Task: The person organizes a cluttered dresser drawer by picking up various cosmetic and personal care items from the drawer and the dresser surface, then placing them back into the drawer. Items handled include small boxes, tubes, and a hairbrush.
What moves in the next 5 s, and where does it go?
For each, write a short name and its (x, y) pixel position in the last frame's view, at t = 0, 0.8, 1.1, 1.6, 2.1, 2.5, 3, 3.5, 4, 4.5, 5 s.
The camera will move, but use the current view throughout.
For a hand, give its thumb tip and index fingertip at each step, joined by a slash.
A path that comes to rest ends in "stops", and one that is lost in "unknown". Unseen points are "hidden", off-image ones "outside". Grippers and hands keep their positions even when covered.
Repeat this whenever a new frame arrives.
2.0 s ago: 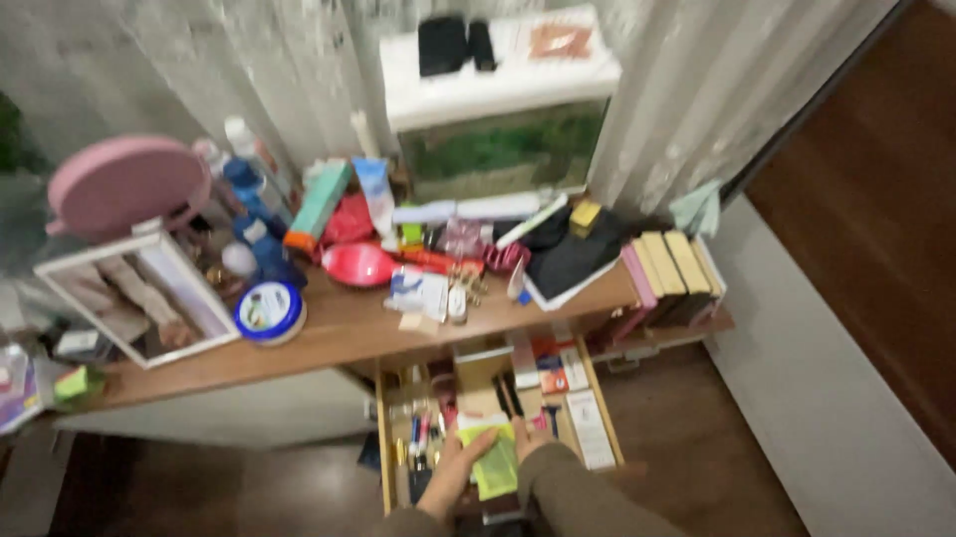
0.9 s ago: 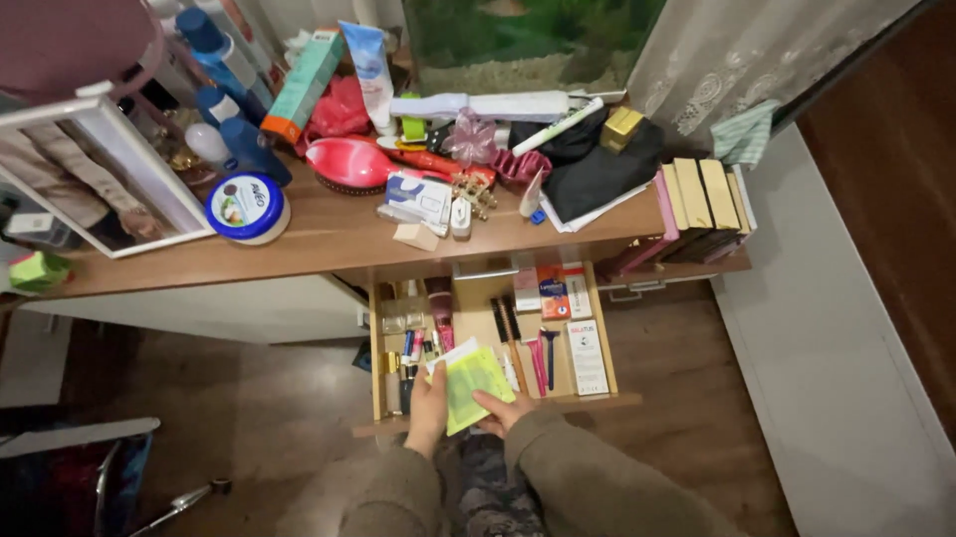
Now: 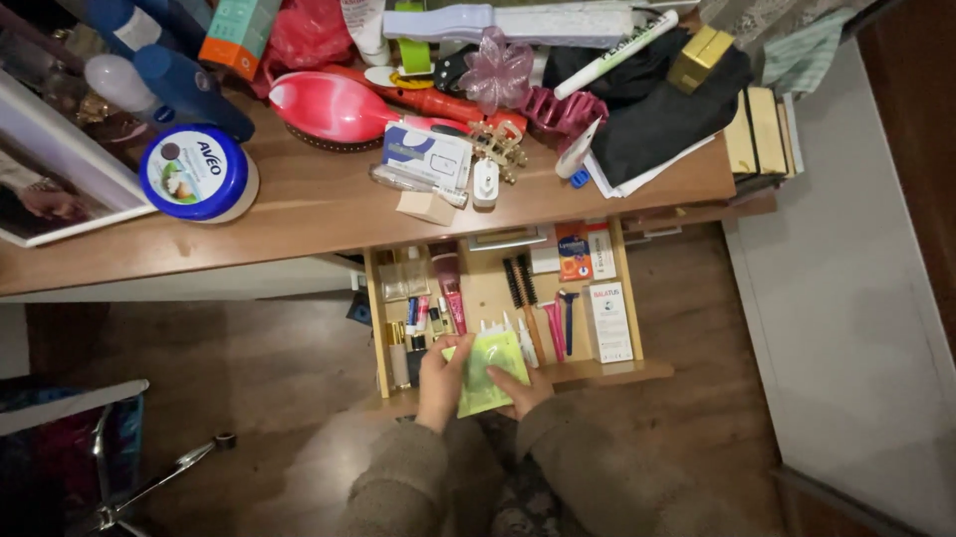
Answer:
green and white sachets: (490, 370) (498, 273) (489, 264) (463, 263) stops
beige wedge sponge: (426, 207) (426, 207) (426, 207) (426, 207) (426, 207) (426, 207) (426, 207) (406, 192) (385, 210) (386, 220) (410, 233)
clear slim bottle with silver cap: (418, 185) (418, 185) (418, 185) (418, 185) (418, 185) (418, 185) (418, 185) (418, 185) (418, 185) (418, 185) (393, 212)
left hand: (472, 334)/(471, 340) (404, 329)/(389, 326) (407, 336)/(395, 324) (394, 348)/(390, 328) (327, 313)/(326, 274) (296, 265)/(297, 222) (293, 232)/(309, 226) (285, 236)/(295, 229) (289, 236)/(289, 221) (336, 245)/(284, 205) (360, 227)/(369, 216)
right hand: (481, 366)/(498, 361) (493, 339)/(494, 280) (494, 300)/(481, 255) (473, 280)/(467, 310) (394, 275)/(389, 264) (336, 257)/(317, 217) (340, 260)/(323, 218) (389, 227)/(396, 188) (379, 242)/(379, 234) (385, 248)/(392, 236) (414, 264)/(415, 253)

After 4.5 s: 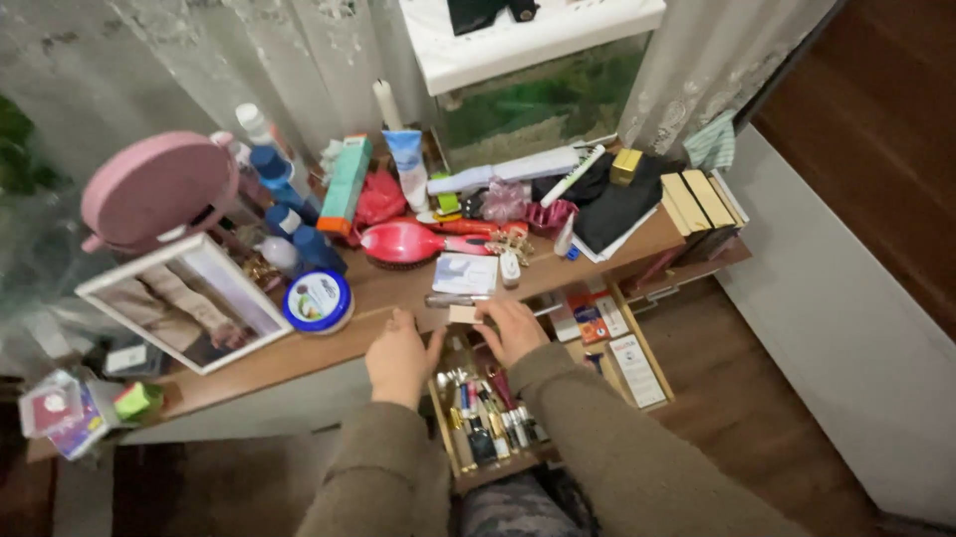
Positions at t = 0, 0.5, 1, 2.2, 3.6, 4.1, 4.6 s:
beige wedge sponge: (463, 315) (482, 321) (480, 320) (476, 328) hidden (605, 407) (600, 405)
clear slim bottle with silver cap: (453, 301) (467, 308) (398, 282) stops
left hand: (440, 333)/(400, 313) (457, 315)/(463, 306) (404, 293)/(395, 279) (409, 297)/(386, 283) (428, 390)/(445, 400) (512, 434)/(508, 480) (505, 435)/(509, 464)
right hand: (475, 327)/(479, 317) (497, 334)/(497, 326) (488, 334)/(492, 329) (483, 342)/(487, 335) (657, 345)/(647, 356) (625, 403)/(616, 396) (611, 404)/(608, 400)

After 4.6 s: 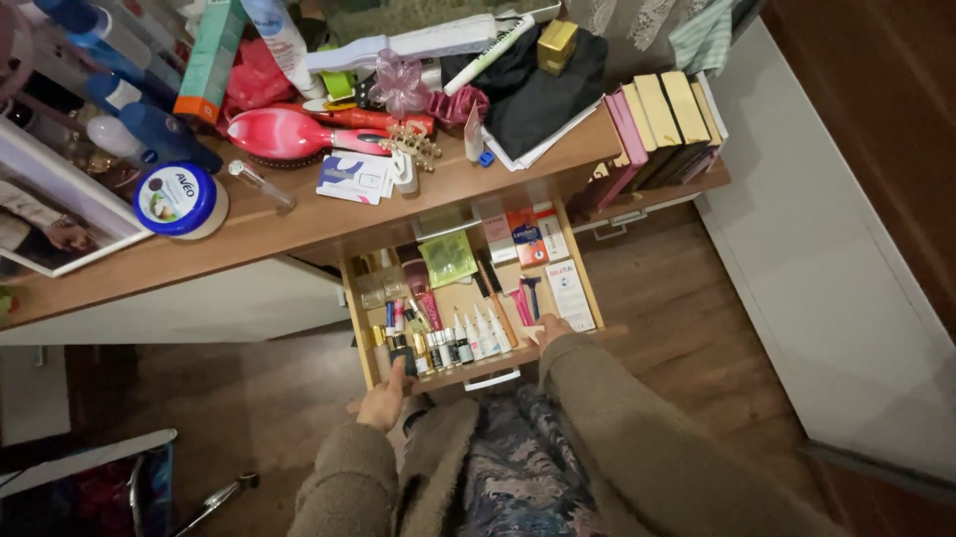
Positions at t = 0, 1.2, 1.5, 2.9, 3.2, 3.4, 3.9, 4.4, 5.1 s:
beige wedge sponge: (533, 331) (509, 327) (445, 329) hidden hidden hidden hidden hidden hidden
small gold box: (557, 45) (557, 45) (557, 45) (557, 45) (557, 45) (557, 45) (557, 45) (551, 42) (581, 198)
left hand: (401, 359)/(414, 386) (383, 343)/(387, 390) (361, 342)/(373, 373) (272, 239)/(315, 231) (293, 203)/(346, 201) (334, 190)/(386, 191) (457, 132)/(503, 144) (488, 117)/(529, 122) (434, 196)/(477, 205)
right hand: (537, 332)/(537, 327) (502, 333)/(509, 323) (437, 337)/(444, 324) (375, 213)/(384, 200) (437, 206)/(443, 193) (470, 199)/(475, 188) (559, 140)/(563, 126) (535, 67)/(573, 29) (555, 209)/(591, 183)

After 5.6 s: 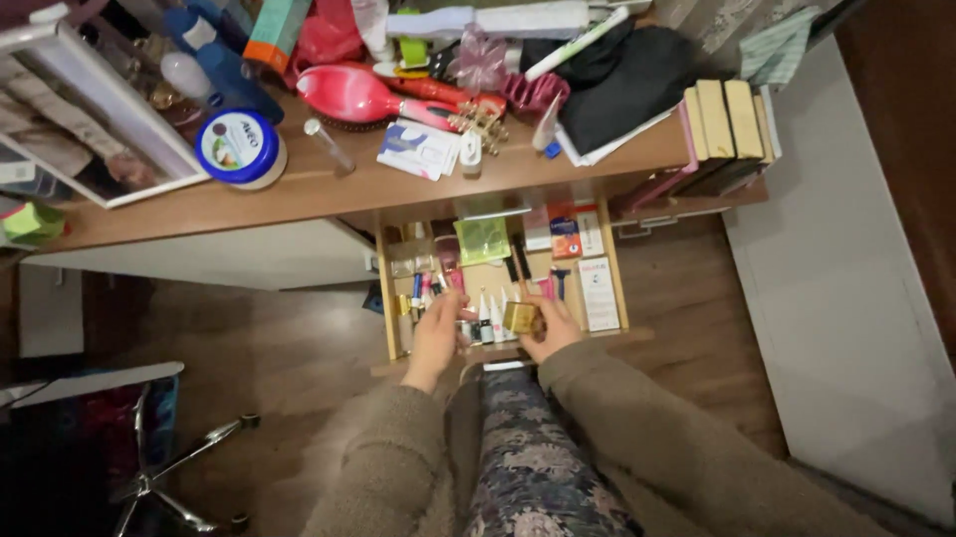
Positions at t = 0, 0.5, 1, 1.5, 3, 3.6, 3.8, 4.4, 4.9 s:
small gold box: (520, 316) (464, 339) (467, 346) (470, 340) (468, 269) stops
left hand: (452, 295)/(469, 304) (451, 304)/(460, 315) (450, 313)/(459, 326) (454, 311)/(459, 321) (450, 298)/(437, 302) (431, 296)/(433, 300) (411, 279)/(421, 284) (457, 192)/(493, 198) (476, 53)/(518, 68)
right hand: (521, 338)/(524, 301) (476, 359)/(465, 322) (463, 359)/(475, 339) (463, 346)/(478, 338) (483, 284)/(488, 271) (497, 303)/(490, 294) (505, 284)/(503, 274) (551, 193)/(556, 180) (586, 89)/(585, 74)

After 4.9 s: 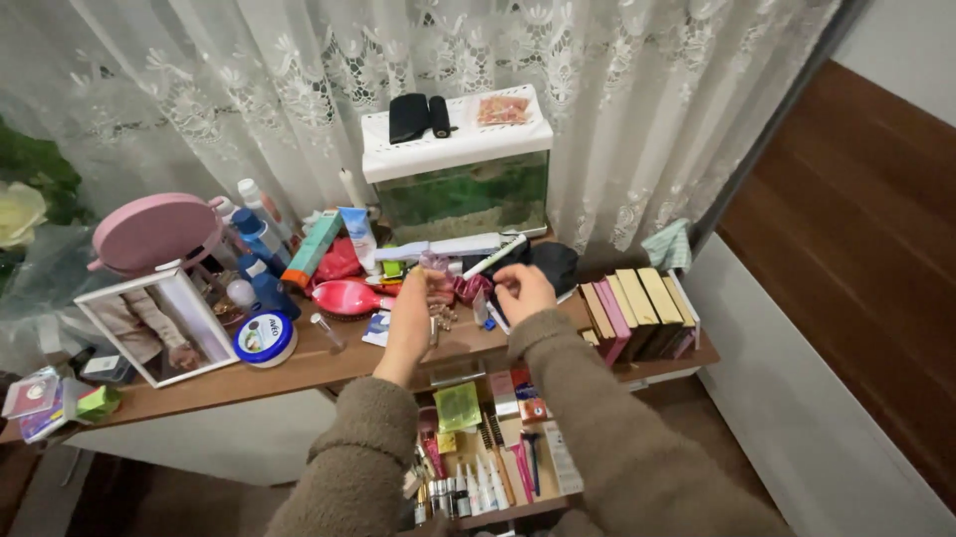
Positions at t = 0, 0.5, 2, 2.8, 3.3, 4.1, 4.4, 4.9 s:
long lavender and grey nail files: (438, 248) (437, 246) (397, 406) (433, 501) (453, 499) stops
left hand: (415, 271)/(445, 277) (396, 277)/(419, 276) (404, 397)/(404, 393) (375, 476)/(379, 493) (367, 458)/(377, 478) (409, 351)/(439, 356) (405, 353)/(437, 361) (392, 404)/(426, 407)
right hand: (500, 286)/(498, 277) (473, 257)/(472, 239) (445, 432)/(445, 403) (468, 505)/(459, 486) (462, 486)/(465, 463) (484, 325)/(501, 305) (471, 318)/(489, 299) (465, 313)/(477, 295)

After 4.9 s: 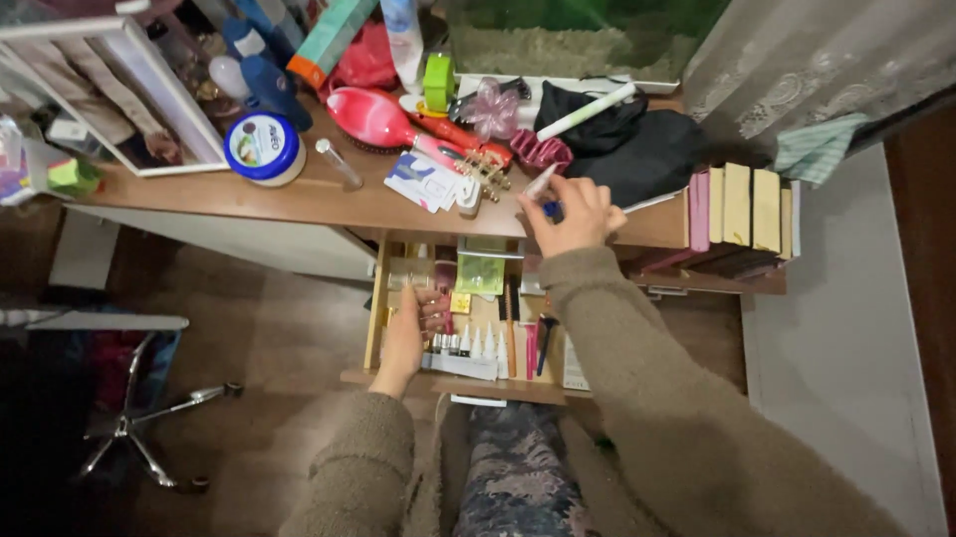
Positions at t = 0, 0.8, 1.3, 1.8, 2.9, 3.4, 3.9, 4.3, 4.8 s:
small white and pink tube: (539, 183) (489, 313) (485, 307) stops
left hand: (405, 287)/(443, 295) (422, 330)/(434, 339) (420, 333)/(432, 341) (406, 298)/(433, 307) (347, 280)/(359, 276) (469, 276)/(452, 283) (675, 165)/(614, 177) (536, 199)/(494, 240) (535, 150)/(517, 159)
right hand: (522, 202)/(545, 182) (473, 332)/(494, 340) (478, 323)/(493, 322) (496, 300)/(514, 300) (481, 260)/(498, 249) (595, 270)/(610, 258) (890, 185)/(911, 164) (787, 212)/(802, 191) (648, 150)/(647, 134)

